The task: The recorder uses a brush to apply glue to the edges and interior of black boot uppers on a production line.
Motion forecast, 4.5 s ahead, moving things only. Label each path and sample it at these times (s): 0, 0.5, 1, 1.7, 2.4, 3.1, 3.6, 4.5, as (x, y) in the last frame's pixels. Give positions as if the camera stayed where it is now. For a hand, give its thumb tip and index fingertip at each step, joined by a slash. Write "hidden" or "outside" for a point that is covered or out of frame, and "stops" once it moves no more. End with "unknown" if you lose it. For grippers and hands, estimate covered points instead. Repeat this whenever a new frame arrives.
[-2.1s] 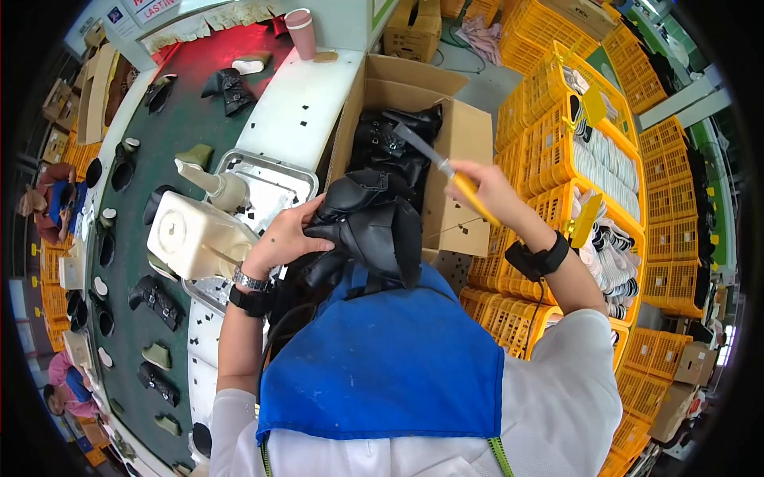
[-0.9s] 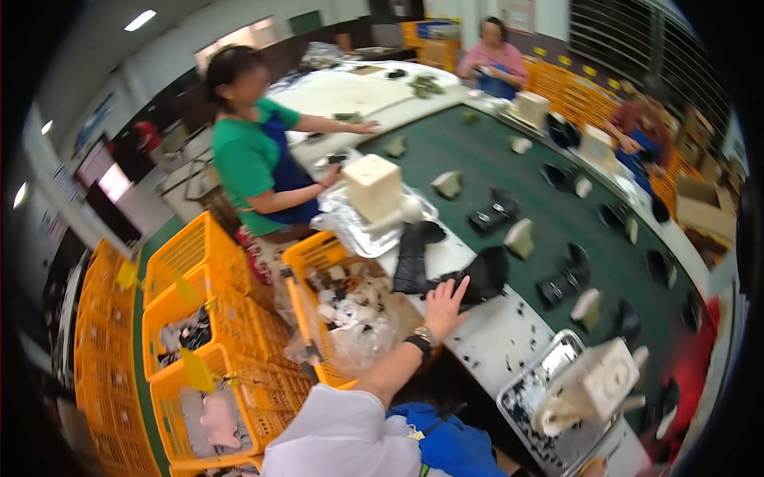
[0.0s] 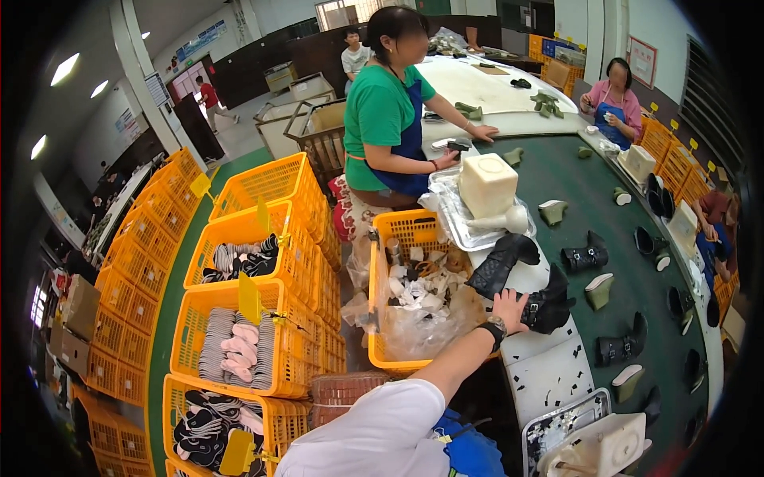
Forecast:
bunch of black boot uppers: (547, 306) (526, 285) hidden hidden hidden hidden hidden hidden
left hand: (526, 330)/(526, 293) (512, 312)/(518, 275) outside outside unknown
right hand: outside outside outside (342, 425)/(344, 421) unknown

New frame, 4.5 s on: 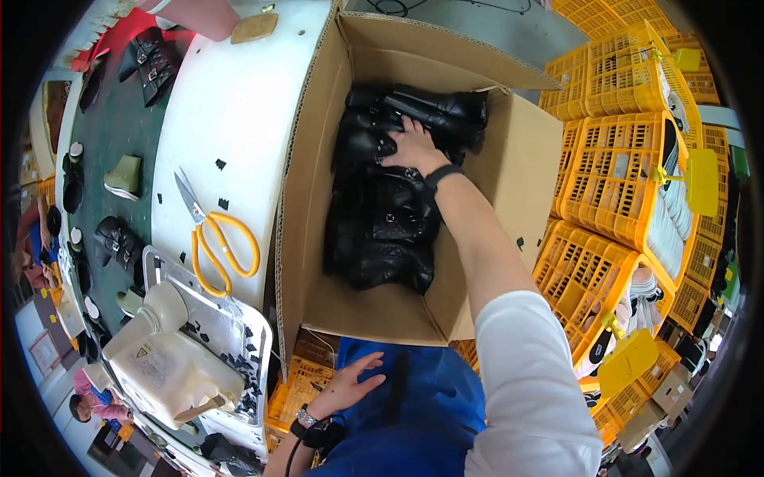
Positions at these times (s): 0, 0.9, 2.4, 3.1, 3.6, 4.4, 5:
yellow-handled scissors: (209, 229) (209, 229) (209, 229) (209, 229) (238, 179) outside outside
bunch of black buckled boot uppers: (388, 167) (394, 269) (289, 397) (150, 399) (217, 405) (327, 436) (329, 449)
left hand: (383, 381)/(379, 354) (405, 354)/(388, 316) (298, 421)/(281, 398) (285, 437)/(268, 413) (257, 448)/(237, 422) (301, 441)/(318, 415) (292, 450)/(315, 428)
right hand: (385, 167)/(387, 132) (418, 301)/(422, 267) (363, 474)/(349, 451) (262, 276)/(247, 265) (245, 210)/(245, 181) outside outside

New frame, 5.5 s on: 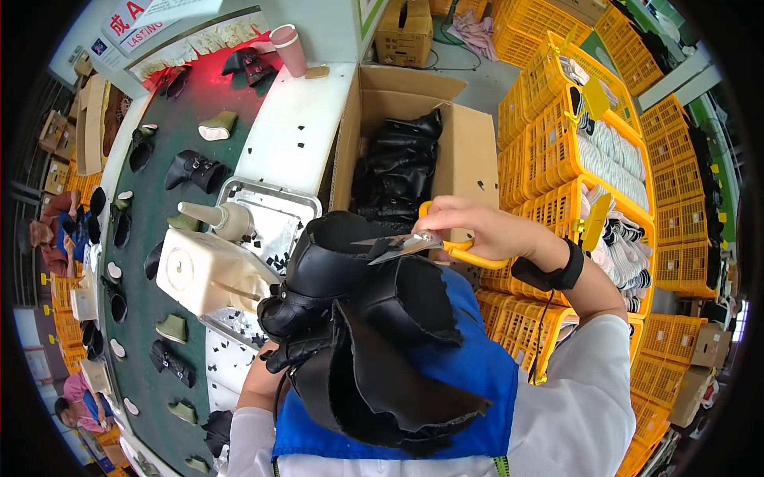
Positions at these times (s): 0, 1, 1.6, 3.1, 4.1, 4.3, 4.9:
yellow-handled scissors: (436, 243) (446, 251) (490, 211) (485, 231) (479, 252) (479, 255) (509, 214)
bunch of black buckled boot uppers: (358, 322) (357, 320) (342, 238) (343, 226) (337, 229) stops
left hand: (320, 286)/(349, 268) (312, 279)/(350, 272) (310, 266)/(350, 267) (317, 257)/(360, 257) (310, 256)/(355, 256) (308, 255)/(353, 255) (312, 255)/(346, 253)
right hand: (443, 256)/(417, 234) (447, 267)/(438, 246) (475, 232)/(470, 202) (475, 243)/(465, 215) (468, 264)/(454, 234) (466, 270)/(457, 241) (487, 223)/(486, 196)

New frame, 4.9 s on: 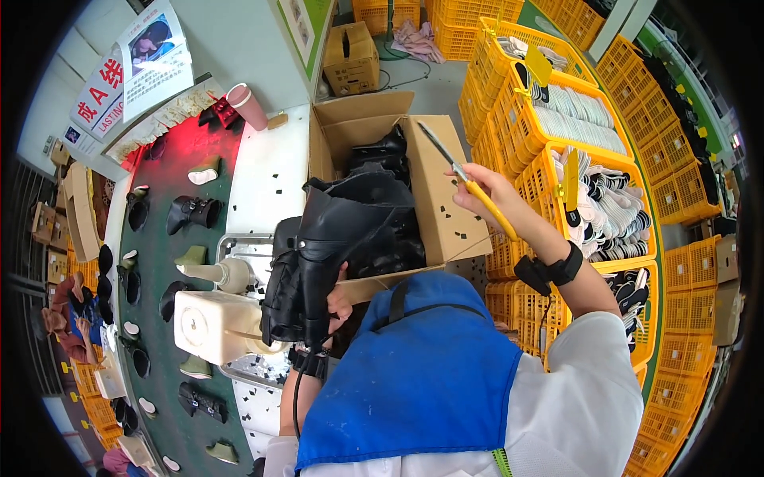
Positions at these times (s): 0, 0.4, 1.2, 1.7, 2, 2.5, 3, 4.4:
yellow-handled scissors: (468, 185) (444, 176) (455, 237) (442, 252) (445, 256) (450, 254) (451, 254) (398, 191)
bunch of black buckled boot uppers: (325, 248) (355, 264) (301, 284) (301, 292) (301, 293) (308, 292) (313, 297) (292, 335)
left hand: (309, 277)/(341, 269) (318, 225)/(351, 220) (296, 281)/(328, 291) (303, 279)/(332, 295) (305, 278)/(334, 297) (298, 283)/(339, 295) (292, 287)/(346, 298) (256, 318)/(291, 312)
right hand: (455, 202)/(447, 180) (433, 176)/(427, 171) (448, 250)/(439, 222) (435, 271)/(426, 245) (435, 281)/(427, 263) (441, 277)/(430, 255) (446, 272)/(433, 242) (402, 214)/(392, 191)

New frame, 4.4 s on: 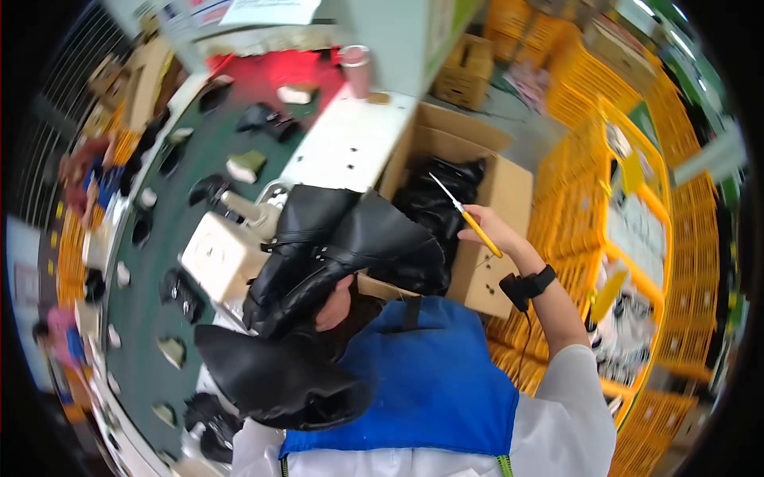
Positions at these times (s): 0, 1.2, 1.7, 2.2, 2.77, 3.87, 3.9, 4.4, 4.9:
yellow-handled scissors: (466, 215) (349, 162) stops
bunch of black buckled boot uppers: (310, 292) (228, 375) (231, 388) (235, 392) (236, 395) (219, 418) (219, 418) (220, 412) (215, 419)
black quilted boot upper: (218, 442) (218, 442) (218, 442) (237, 454) (209, 463) outside outside (251, 468) (224, 452)
left hand: (287, 258)/(325, 270) (236, 398)/(234, 390) (232, 413)/(218, 408) (244, 456)/(231, 467) (216, 472)/(209, 466) outside outside outside/(253, 466) (228, 469)/(226, 454)
right hand: (459, 237)/(459, 213) (274, 352)/(265, 345) (245, 368)/(238, 356) (265, 392)/(276, 387) (258, 388)/(273, 384) (247, 413)/(252, 410) (240, 411)/(244, 409) (197, 392)/(189, 381) (209, 399)/(202, 394)

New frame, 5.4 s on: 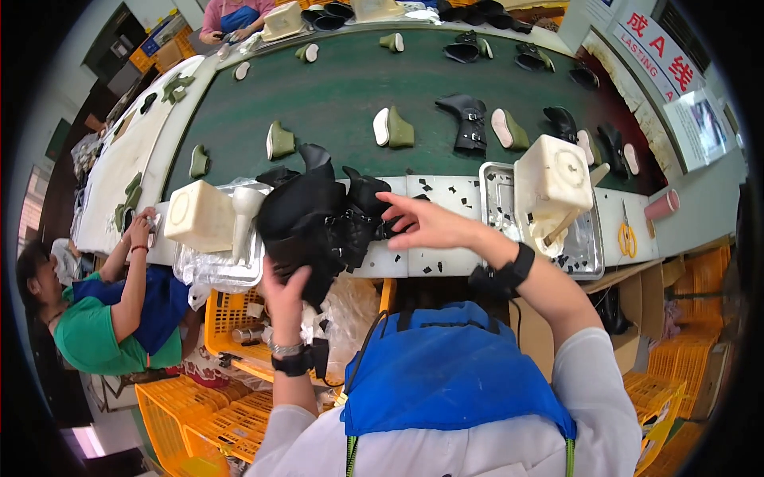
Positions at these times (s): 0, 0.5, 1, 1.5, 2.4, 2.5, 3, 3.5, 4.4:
bunch of black buckled boot uppers: (358, 217) (358, 217) (338, 232) (362, 233) stops
black quilted boot upper: (298, 227) (432, 219) (439, 207) (488, 196) (540, 216) (544, 218) (527, 199) (549, 266) (495, 241)
glue brush: (559, 229) (559, 229) (559, 229) (559, 229) (559, 229) (559, 229) (559, 229) (553, 229) (543, 229)
left hand: (309, 268)/(288, 245) (271, 203)/(258, 197) (285, 242)/(274, 230) (329, 261)/(302, 231) (497, 246)/(500, 186) (501, 250)/(509, 192) (477, 239)/(474, 213) (525, 310)/(539, 271) (491, 273)/(480, 233)
right hand: (395, 241)/(385, 216) (441, 241)/(431, 217) (444, 225)/(435, 202) (478, 228)/(475, 200) (548, 247)/(551, 234) (527, 254)/(533, 250) (516, 244)/(517, 242) (558, 229)/(554, 226) (549, 231)/(552, 225)

